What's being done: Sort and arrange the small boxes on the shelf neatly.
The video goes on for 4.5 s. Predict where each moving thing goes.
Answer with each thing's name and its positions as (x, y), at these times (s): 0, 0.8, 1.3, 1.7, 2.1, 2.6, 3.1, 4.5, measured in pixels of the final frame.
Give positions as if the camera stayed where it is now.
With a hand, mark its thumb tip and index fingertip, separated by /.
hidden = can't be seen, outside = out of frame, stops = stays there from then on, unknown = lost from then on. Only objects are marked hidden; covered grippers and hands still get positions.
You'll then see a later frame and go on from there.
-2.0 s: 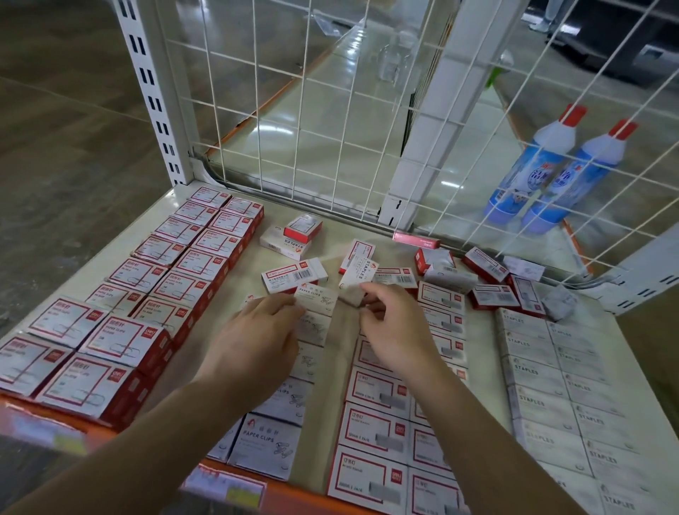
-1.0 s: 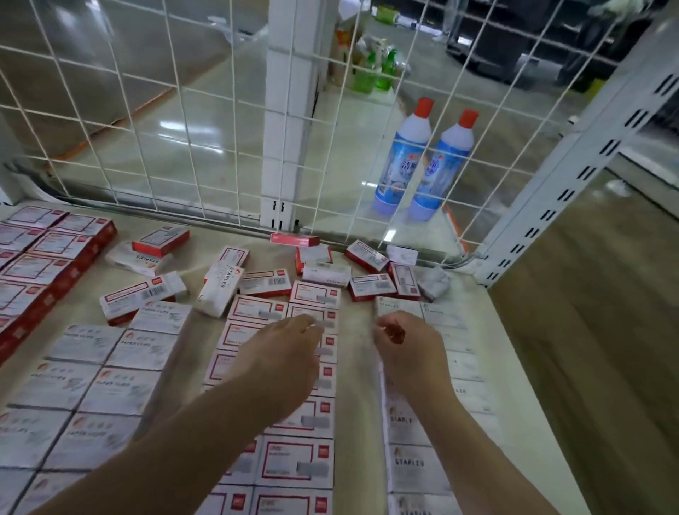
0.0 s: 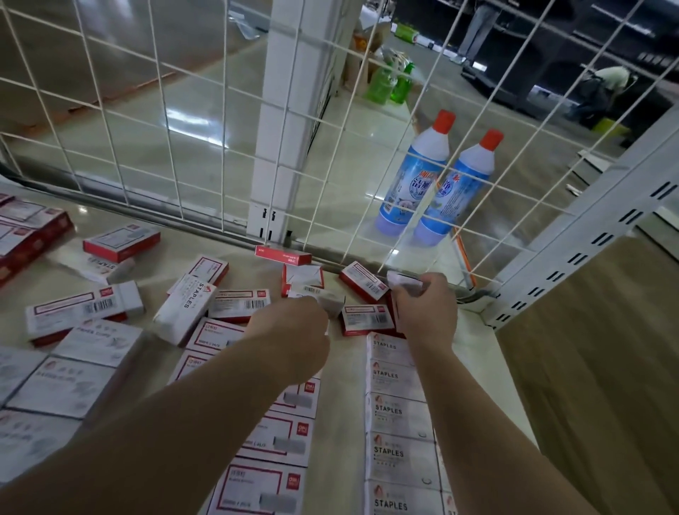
white paper clips box: (404, 281) (403, 296) (382, 370) (318, 436) (293, 450) (282, 465) (285, 451) (57, 324)
left hand: (327, 324)/(323, 321) (330, 353)/(329, 335) (282, 378)/(286, 365) (280, 407)/(290, 445) (255, 442)/(260, 454) (250, 478)/(260, 459) (242, 471)/(263, 426) outside
right hand: (393, 273)/(415, 276) (402, 302)/(414, 299) (386, 393)/(401, 381) (330, 472)/(342, 439) (303, 489)/(312, 417) (309, 489)/(310, 427) (312, 471)/(310, 413) (73, 317)/(88, 285)

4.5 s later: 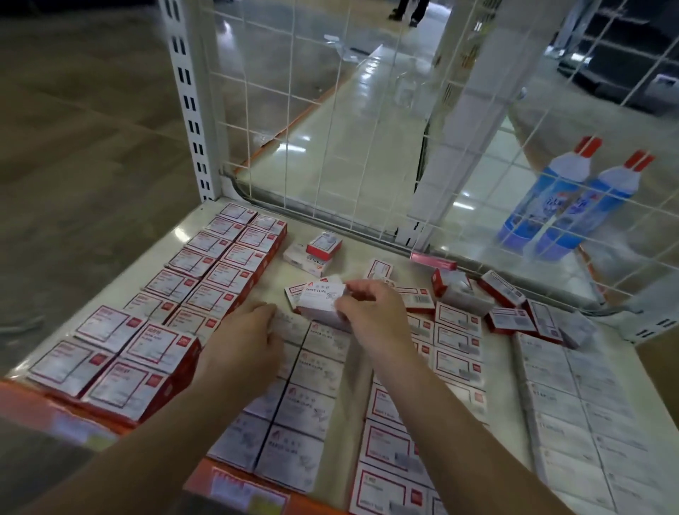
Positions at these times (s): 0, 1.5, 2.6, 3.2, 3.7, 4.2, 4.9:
white paper clips box: (323, 301) (292, 291) (300, 295) (299, 299) (300, 300) (305, 300) (305, 300)
left hand: (275, 320)/(276, 301) (277, 303)/(285, 280) (293, 295)/(289, 266) (287, 299)/(285, 284) (290, 304)/(288, 287) (296, 304)/(299, 283) (315, 283)/(316, 262)
right hand: (337, 297)/(340, 276) (307, 286)/(303, 278) (316, 286)/(314, 277) (317, 293)/(310, 282) (326, 303)/(323, 289) (330, 298)/(330, 280) (350, 278)/(346, 263)

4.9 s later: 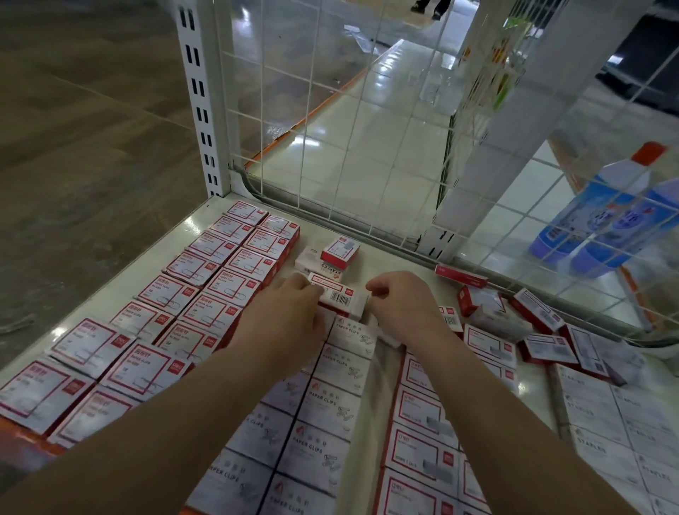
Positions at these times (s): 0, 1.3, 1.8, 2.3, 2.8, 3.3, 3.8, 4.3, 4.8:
red and white staples box with end flap: (336, 295) (333, 291) (330, 291) (352, 294) (490, 372) outside outside outside outside
left hand: (331, 299)/(333, 273) (320, 298)/(328, 280) (327, 298)/(327, 285) (328, 315)/(325, 295) (389, 361)/(387, 327) (502, 444)/(494, 391) (509, 436)/(509, 427) (498, 442)/(515, 456) (496, 446)/(483, 387)
right hand: (370, 294)/(365, 274) (359, 290)/(347, 275) (347, 306)/(342, 287) (365, 294)/(364, 273) (455, 336)/(455, 313) (543, 426)/(553, 438) (574, 440)/(554, 440) (553, 454)/(546, 427) (535, 452)/(531, 446)

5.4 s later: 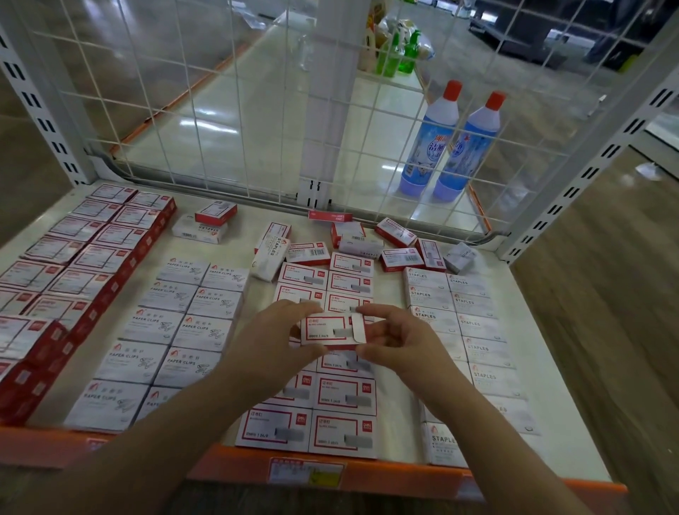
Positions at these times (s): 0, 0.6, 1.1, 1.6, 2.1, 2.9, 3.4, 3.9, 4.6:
red and white staples box with end flap: (331, 329) (331, 334) (330, 332) (331, 327) (334, 326) (338, 328) (338, 321) (333, 319) (346, 322)
left hand: (329, 337)/(326, 291) (322, 344)/(319, 299) (319, 341)/(319, 296) (322, 335)/(324, 290) (325, 333)/(325, 287) (332, 333)/(331, 284) (336, 325)/(332, 279) (324, 327)/(314, 279) (319, 324)/(319, 306)
right hand: (354, 350)/(352, 310) (361, 354)/(355, 319) (362, 335)/(354, 313) (369, 329)/(358, 313) (366, 325)/(360, 311) (366, 326)/(363, 312) (367, 319)/(358, 294) (355, 330)/(354, 299) (364, 339)/(366, 306)

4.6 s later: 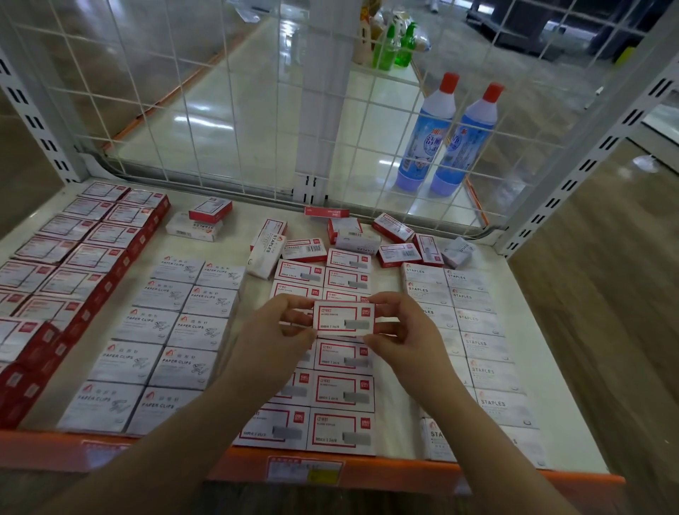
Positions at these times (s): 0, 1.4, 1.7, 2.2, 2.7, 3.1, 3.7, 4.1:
red and white staples box with end flap: (344, 319) (348, 315) (355, 287) (330, 250) (306, 242) (307, 250) (306, 246) (312, 249)
red and white barcode box: (303, 250) (303, 250) (303, 250) (303, 250) (271, 238) stops
left hand: (316, 321)/(316, 303) (305, 302)/(309, 276) (304, 291)/(309, 277) (301, 297)/(307, 270) (305, 292)/(310, 275) stops
right hand: (362, 335)/(364, 303) (354, 329)/(362, 296) (354, 301)/(361, 283) (337, 256)/(337, 225) (311, 247)/(315, 227) (316, 255)/(314, 236) (318, 246)/(314, 223) (322, 248)/(320, 228)

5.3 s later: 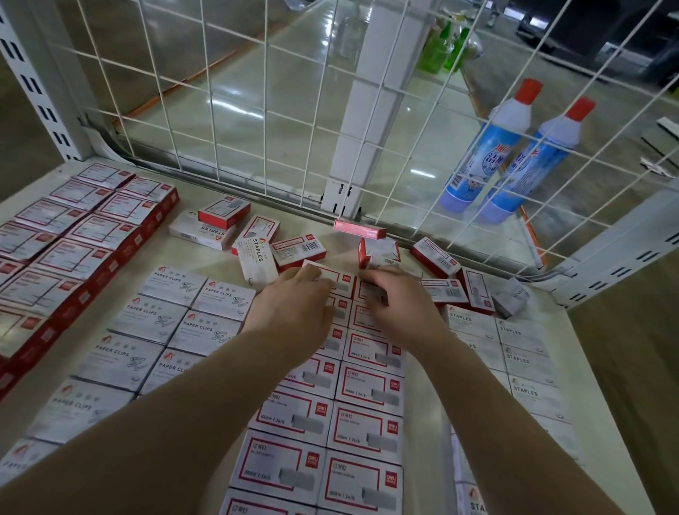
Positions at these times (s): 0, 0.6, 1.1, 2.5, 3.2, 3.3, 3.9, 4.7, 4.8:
red and white barcode box: (443, 291) (443, 291) (443, 291) (435, 292) (448, 283) (454, 290) (434, 408) (419, 416) (422, 413)
left hand: (340, 294)/(339, 273) (338, 294)/(338, 270) (340, 292)/(340, 272) (402, 317)/(404, 295) (403, 331)/(406, 304) (401, 334)/(404, 305) (416, 375)/(399, 380) (396, 386)/(397, 393) (394, 375)/(396, 399)
right hand: (367, 285)/(353, 264) (364, 292)/(351, 261) (365, 288)/(353, 260) (434, 300)/(431, 266) (441, 290)/(440, 259) (446, 296)/(445, 267) (417, 417)/(418, 376) (444, 421)/(440, 417) (445, 419)/(442, 410)

